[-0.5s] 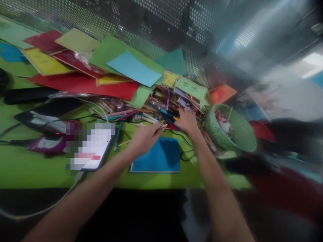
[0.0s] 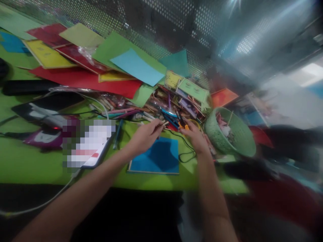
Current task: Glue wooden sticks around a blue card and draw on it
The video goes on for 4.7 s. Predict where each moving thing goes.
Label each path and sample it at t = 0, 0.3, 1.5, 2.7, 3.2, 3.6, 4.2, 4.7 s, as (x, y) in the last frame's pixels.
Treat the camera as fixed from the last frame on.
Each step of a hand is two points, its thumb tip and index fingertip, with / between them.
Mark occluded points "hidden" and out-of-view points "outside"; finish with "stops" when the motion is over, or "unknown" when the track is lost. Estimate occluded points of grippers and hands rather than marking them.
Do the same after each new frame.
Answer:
thin wooden stick: (164, 125) (158, 120) (146, 119) (151, 136) (149, 136) (149, 136) (156, 136) (156, 136)
orange-handled cutting pliers: (183, 124) (181, 128) (194, 128) (167, 137) (163, 137) (161, 138) (190, 129) (192, 130)
left hand: (163, 127)/(161, 132) (161, 121)/(160, 124) (155, 117)/(147, 117) (138, 135)/(140, 133) (139, 143)/(142, 138) (143, 146)/(146, 137) (143, 146)/(145, 135) (146, 144)/(147, 135)
right hand: (181, 129)/(180, 120) (178, 137)/(174, 125) (183, 133)/(186, 125) (170, 142)/(163, 131) (169, 142)/(159, 129) (167, 142)/(158, 129) (185, 133)/(187, 120) (184, 134)/(188, 120)

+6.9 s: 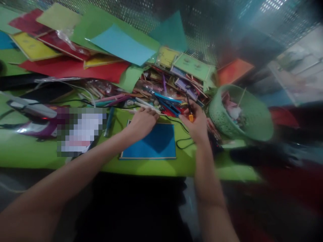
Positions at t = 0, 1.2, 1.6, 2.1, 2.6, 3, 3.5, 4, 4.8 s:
thin wooden stick: (157, 122) (167, 110) (167, 110) (167, 110) (167, 110) (167, 110) (166, 110) (162, 106) (154, 98)
orange-handled cutting pliers: hidden (183, 114) (182, 113) (183, 113) (182, 113) (182, 113) (181, 115) (189, 110) (172, 100)
left hand: (155, 121)/(158, 122) (155, 113)/(152, 116) (155, 113)/(153, 116) (155, 114)/(153, 117) (155, 114)/(153, 117) (155, 114)/(154, 117) (155, 114)/(152, 117) (150, 110)/(148, 113) (143, 103)/(143, 107)

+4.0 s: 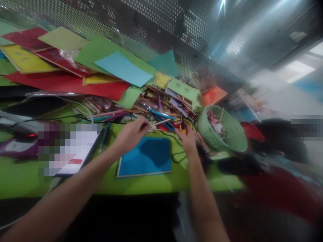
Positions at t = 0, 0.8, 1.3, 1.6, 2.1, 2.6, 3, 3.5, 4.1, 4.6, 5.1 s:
thin wooden stick: (160, 122) (153, 115) (143, 120) (139, 142) (134, 156) (134, 161) stops
orange-handled cutting pliers: (183, 126) (167, 116) (167, 121) stops
dark blue hot glue gun: (204, 157) (204, 156) (204, 155) (206, 157) (216, 155) (197, 146) (152, 137) (142, 136) stops
left hand: (149, 126)/(147, 129) (144, 120)/(142, 124) (136, 127)/(131, 130) (130, 146)/(129, 145) (123, 157)/(128, 149) (120, 161)/(127, 153) (119, 163)/(127, 155) stops
right hand: (175, 129)/(175, 125) (162, 117)/(165, 108) (206, 158)/(207, 155) (201, 162)/(210, 156) (210, 169)/(220, 163) (196, 156)/(193, 150) (160, 143)/(159, 147) (145, 142)/(150, 146) (144, 142)/(150, 147) stops

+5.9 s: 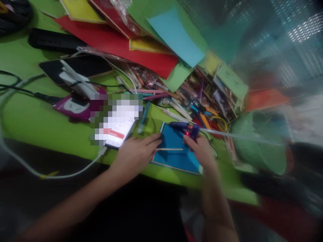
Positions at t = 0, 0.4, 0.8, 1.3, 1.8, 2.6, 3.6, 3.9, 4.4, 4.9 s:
dark blue hot glue gun: (187, 128) (191, 129) (187, 128) (186, 128) (187, 129) (191, 129) (194, 131) (192, 131) (203, 132) (196, 132)
right hand: (184, 135)/(184, 141) (186, 136)/(187, 143) (183, 135)/(183, 141) (183, 135)/(183, 140) (183, 135)/(184, 141) (186, 136)/(188, 144) (189, 137)/(192, 147) (188, 137)/(189, 145) (196, 140)/(194, 142) (191, 138)/(189, 144)

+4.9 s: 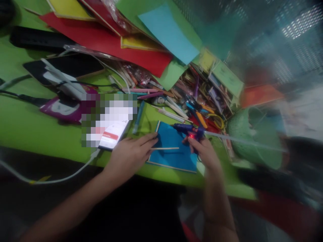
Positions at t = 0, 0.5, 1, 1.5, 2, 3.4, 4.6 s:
right hand: (187, 137)/(185, 143) (186, 137)/(187, 145) (186, 137)/(186, 145) (187, 137)/(187, 145) (188, 139)/(189, 147) (192, 141)/(193, 149) (188, 139)/(189, 145)

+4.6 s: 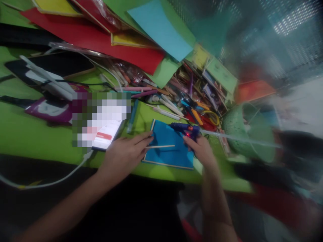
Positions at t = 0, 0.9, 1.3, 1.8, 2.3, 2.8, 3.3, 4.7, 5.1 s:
thin wooden stick: (160, 147) (160, 147) (170, 155) (178, 158) stops
dark blue hot glue gun: (188, 130) (191, 132) (193, 132) (194, 132) (193, 131) (195, 132) (196, 132) (200, 135) (201, 135)
left hand: (145, 146)/(154, 139) (144, 146)/(155, 139) (153, 148)/(160, 143) (166, 152)/(170, 148) stops
right hand: (183, 137)/(185, 142) (186, 138)/(188, 144) (188, 138)/(189, 145) (189, 139)/(189, 142) (188, 138)/(190, 144) (190, 138)/(193, 145) (190, 139)/(194, 146) (194, 140)/(198, 148) (195, 141)/(199, 150)

